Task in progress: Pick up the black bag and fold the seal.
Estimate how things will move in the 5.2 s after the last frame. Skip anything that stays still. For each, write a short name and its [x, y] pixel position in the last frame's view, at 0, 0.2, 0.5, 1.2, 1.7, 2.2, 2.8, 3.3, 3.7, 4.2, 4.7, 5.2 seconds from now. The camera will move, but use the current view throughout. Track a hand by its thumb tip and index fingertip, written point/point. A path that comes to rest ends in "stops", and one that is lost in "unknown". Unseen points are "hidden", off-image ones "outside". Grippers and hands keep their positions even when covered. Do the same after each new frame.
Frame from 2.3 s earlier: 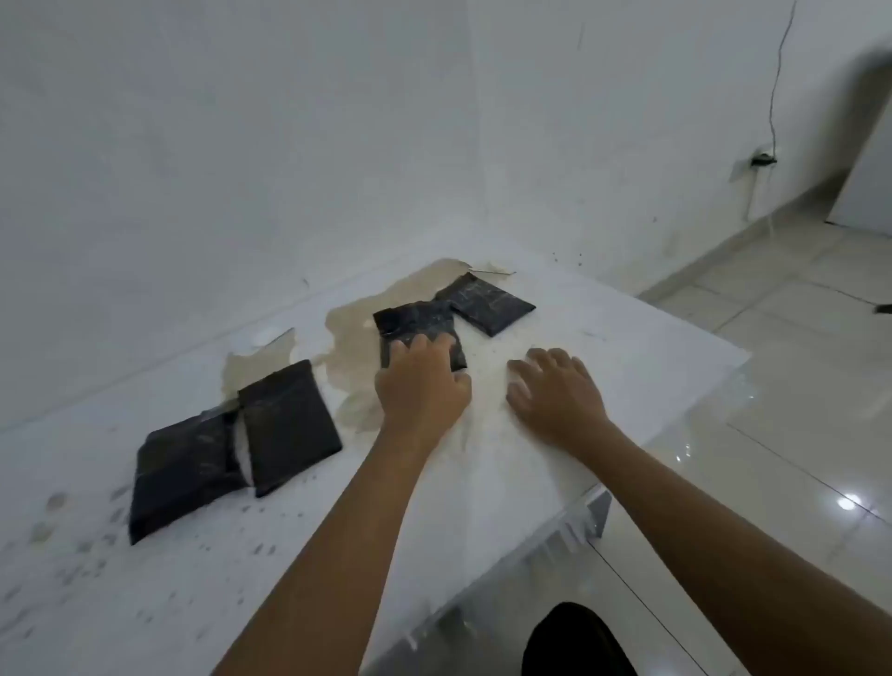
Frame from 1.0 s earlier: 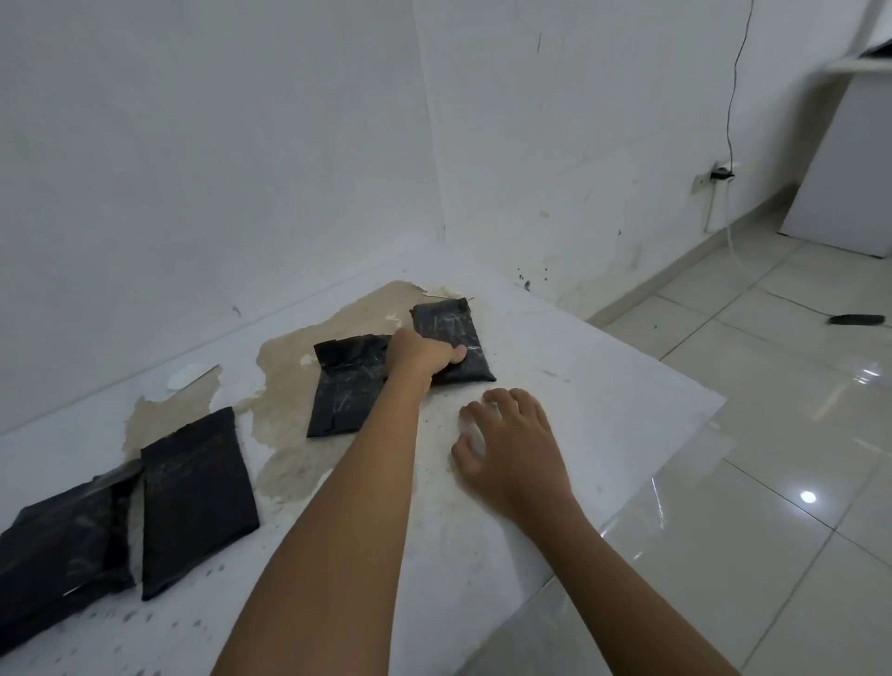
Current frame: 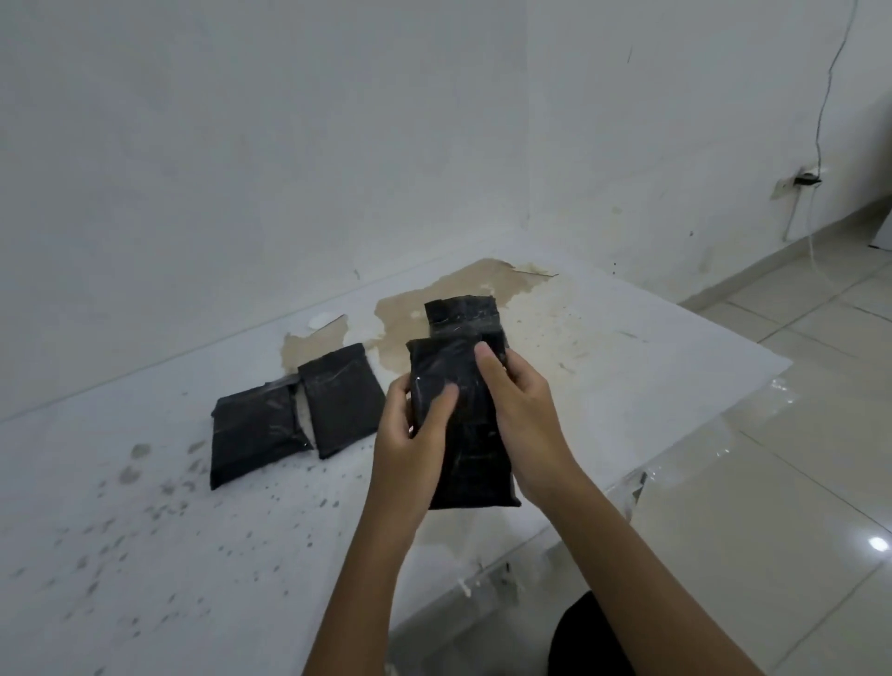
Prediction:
black plastic bag: [464, 422] [438, 438] [423, 447] [425, 446] [427, 462] [436, 465] [440, 460] [442, 463] [441, 465] [439, 471] [444, 479] [439, 482]
left hand: [453, 384]/[449, 367] [402, 363]/[431, 387] [395, 372]/[407, 375] [394, 384]/[389, 372] [399, 397]/[398, 388] [398, 414]/[405, 411] [423, 408]/[412, 402] [429, 420]/[401, 394] [418, 416]/[410, 401] [423, 421]/[426, 406] [427, 441]/[431, 432] [418, 468]/[416, 443]
right hand: [478, 351]/[457, 361] [455, 362]/[438, 379] [433, 370]/[421, 379] [438, 374]/[432, 360] [451, 394]/[443, 387] [435, 407]/[449, 397] [450, 405]/[440, 418] [458, 408]/[458, 381] [458, 414]/[446, 409] [439, 420]/[440, 415] [455, 434]/[454, 448] [451, 442]/[457, 460]

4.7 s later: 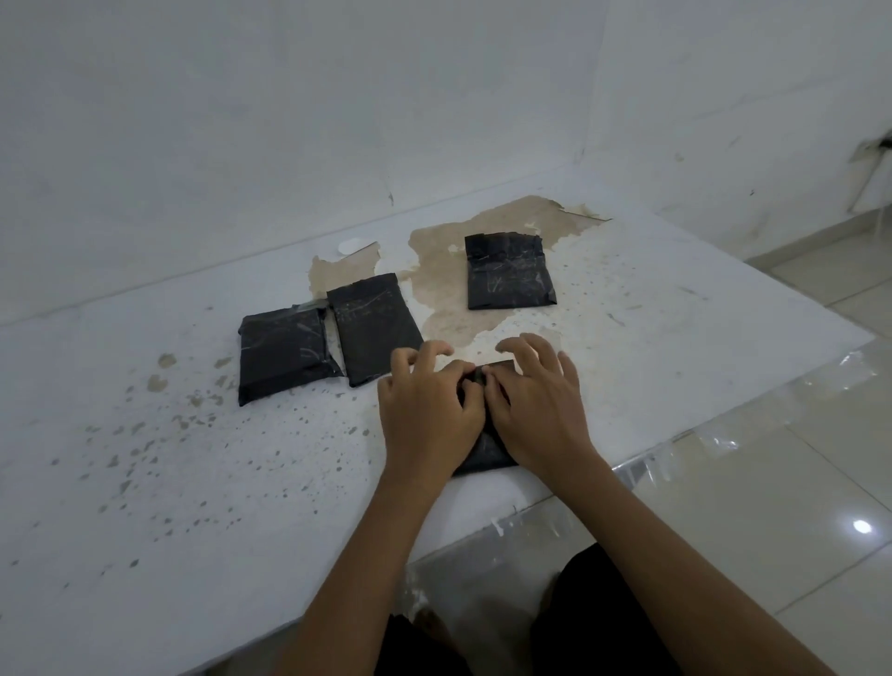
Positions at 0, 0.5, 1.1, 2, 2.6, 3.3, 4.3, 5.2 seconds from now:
left hand: [467, 379]/[469, 371] [457, 405]/[454, 380] [458, 414]/[461, 379] [455, 408]/[433, 411] [467, 409]/[461, 377] [452, 396]/[450, 375] [442, 373]/[440, 368] [443, 373]/[453, 352]
right hand: [498, 375]/[492, 389] [492, 383]/[494, 401] [491, 398]/[486, 387] [498, 397]/[506, 391] [490, 394]/[492, 377] [482, 394]/[482, 379] [489, 397]/[485, 379] [508, 358]/[509, 356]

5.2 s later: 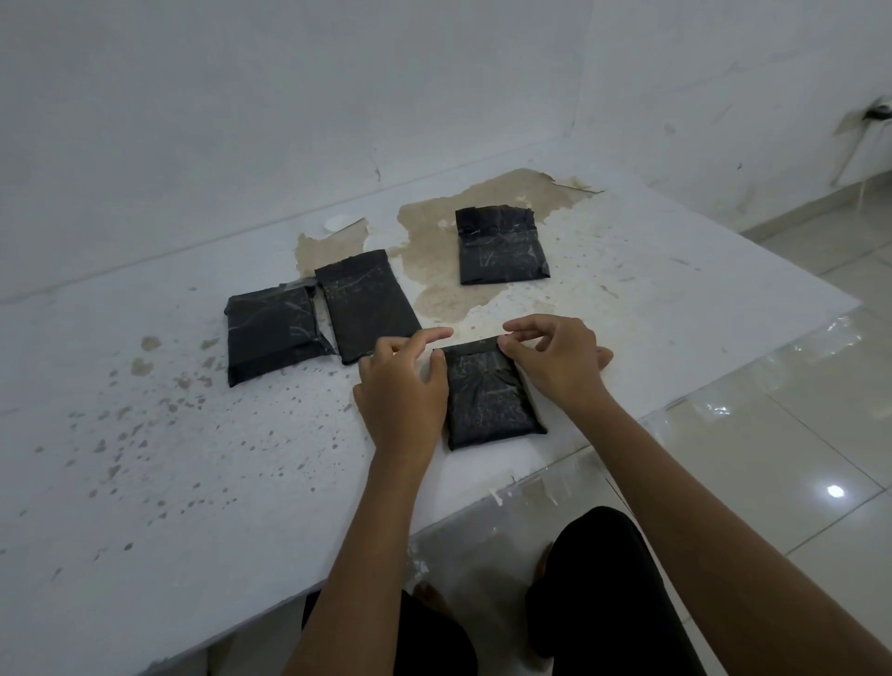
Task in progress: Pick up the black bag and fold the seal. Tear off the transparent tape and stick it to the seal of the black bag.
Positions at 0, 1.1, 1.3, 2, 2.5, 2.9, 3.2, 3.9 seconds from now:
black plastic bag: [488, 394] [506, 386] [506, 386] [547, 364] [613, 342] stops
strip of transparent tape: [833, 336] [833, 336] [833, 336] [833, 336] [860, 332] [839, 329] [839, 330] [799, 257]
left hand: [438, 348]/[448, 326] [513, 387]/[491, 350] [514, 388]/[491, 353] [567, 361]/[533, 329] [630, 341]/[599, 311] stops
right hand: [503, 331]/[504, 329] [507, 336]/[515, 337] [508, 342]/[514, 340] [720, 313]/[715, 304] outside [864, 304]/[876, 334] [865, 309]/[867, 326] [820, 226]/[825, 235]

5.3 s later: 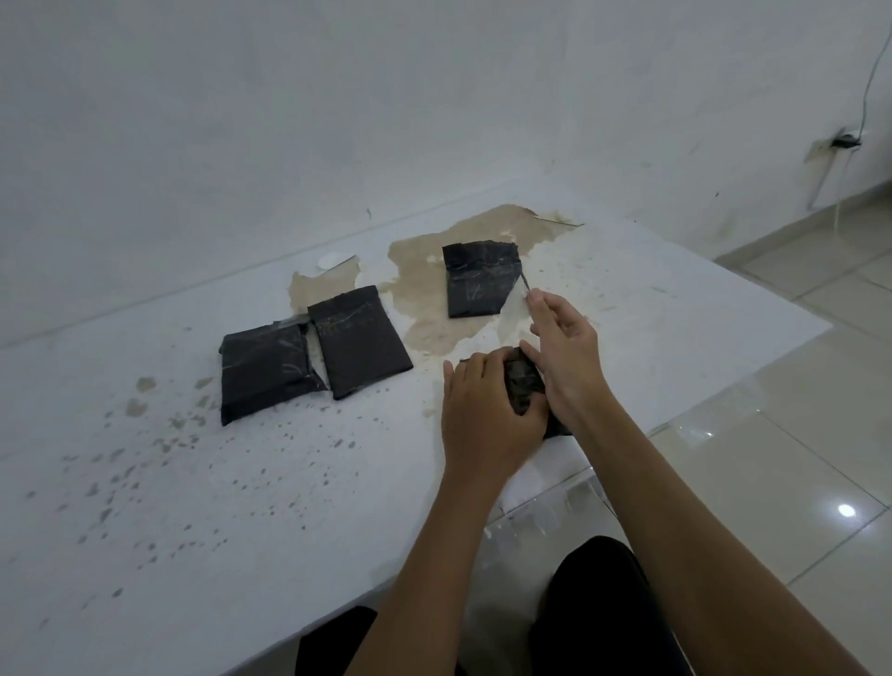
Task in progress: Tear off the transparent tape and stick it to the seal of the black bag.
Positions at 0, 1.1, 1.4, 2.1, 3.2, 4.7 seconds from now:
black plastic bag: [521, 393] [510, 402] stops
strip of transparent tape: [514, 307] [495, 333] [499, 346] [508, 321] [496, 333] [488, 355]
left hand: [535, 386]/[516, 358] [467, 345]/[487, 361] [452, 349]/[477, 365] [484, 346]/[484, 353] [463, 328]/[473, 340] [452, 357]/[464, 371]
right hand: [530, 292]/[520, 300] [535, 319]/[528, 327] [544, 319]/[537, 329] [539, 306]/[530, 317] [534, 327]/[527, 345] [529, 332]/[523, 346]

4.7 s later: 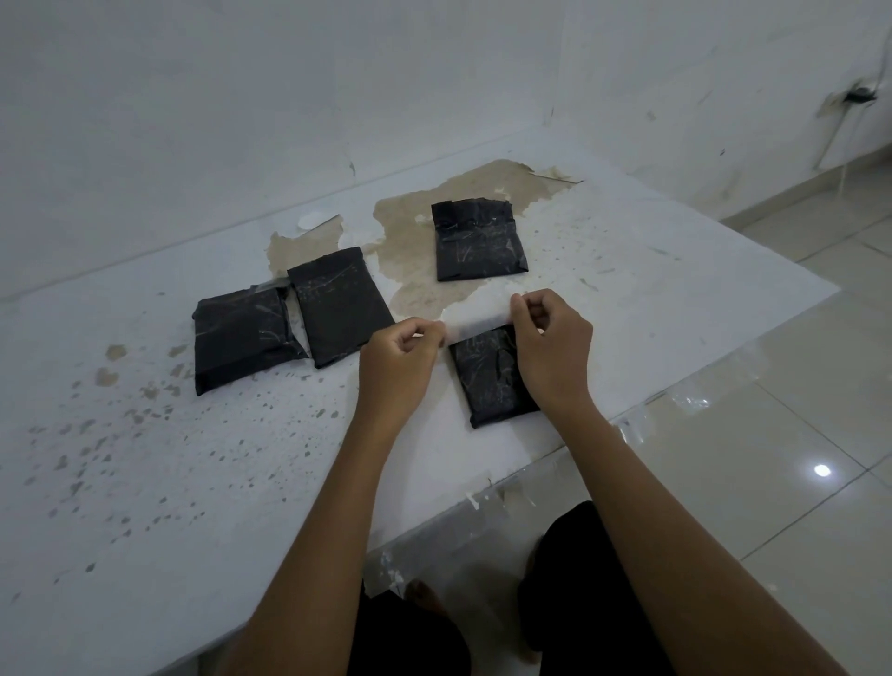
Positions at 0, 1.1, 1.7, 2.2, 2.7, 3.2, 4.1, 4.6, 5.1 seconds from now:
strip of transparent tape: [478, 321] [482, 326] [489, 319] [460, 276] [488, 265] [510, 250] [491, 286] [491, 295] [495, 304]
left hand: [439, 323]/[452, 337] [445, 325]/[453, 337] [445, 327]/[448, 341] [460, 262]/[465, 282] [469, 258]/[475, 275] [493, 236]/[502, 253] [459, 279]/[469, 282] [470, 288]/[481, 294] [461, 310]/[474, 322]
right hand: [522, 296]/[515, 310] [523, 305]/[520, 338] [538, 295]/[527, 295] [535, 295]/[518, 298] [579, 278]/[508, 312] [552, 291]/[518, 307] [542, 281]/[479, 316] [522, 299]/[512, 322] [536, 288]/[526, 311]

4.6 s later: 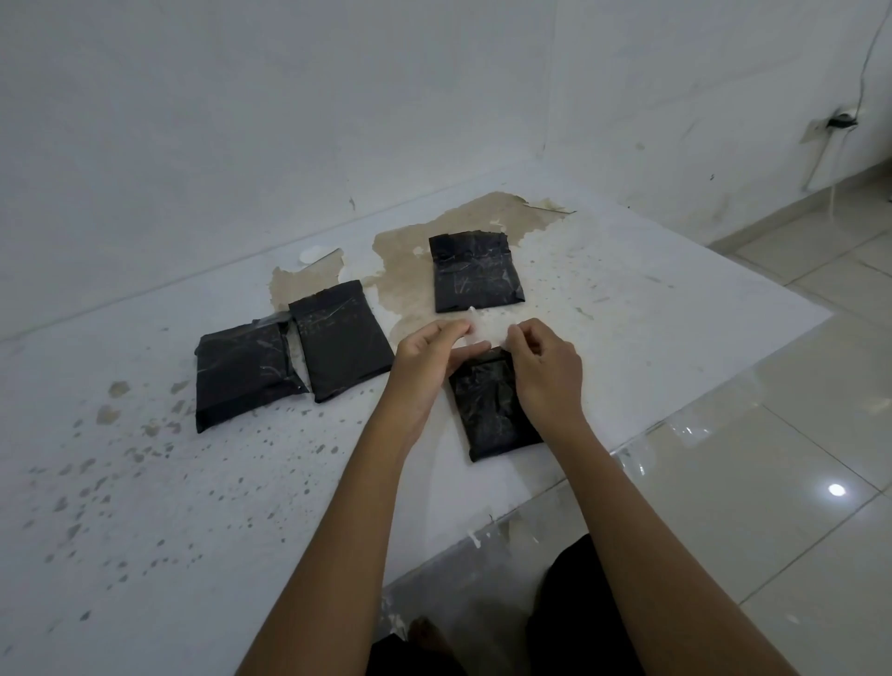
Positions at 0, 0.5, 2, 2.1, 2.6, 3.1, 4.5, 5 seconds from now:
strip of transparent tape: [488, 328] [492, 336] [478, 353] [477, 358] [476, 357] [477, 357] [477, 365] [478, 366]
left hand: [467, 322]/[478, 327] [458, 343]/[472, 355] [442, 354]/[444, 369] [439, 358]/[444, 371] [445, 359]/[443, 364] [449, 359]/[446, 363] [445, 367]/[444, 368] [448, 369]/[441, 372]

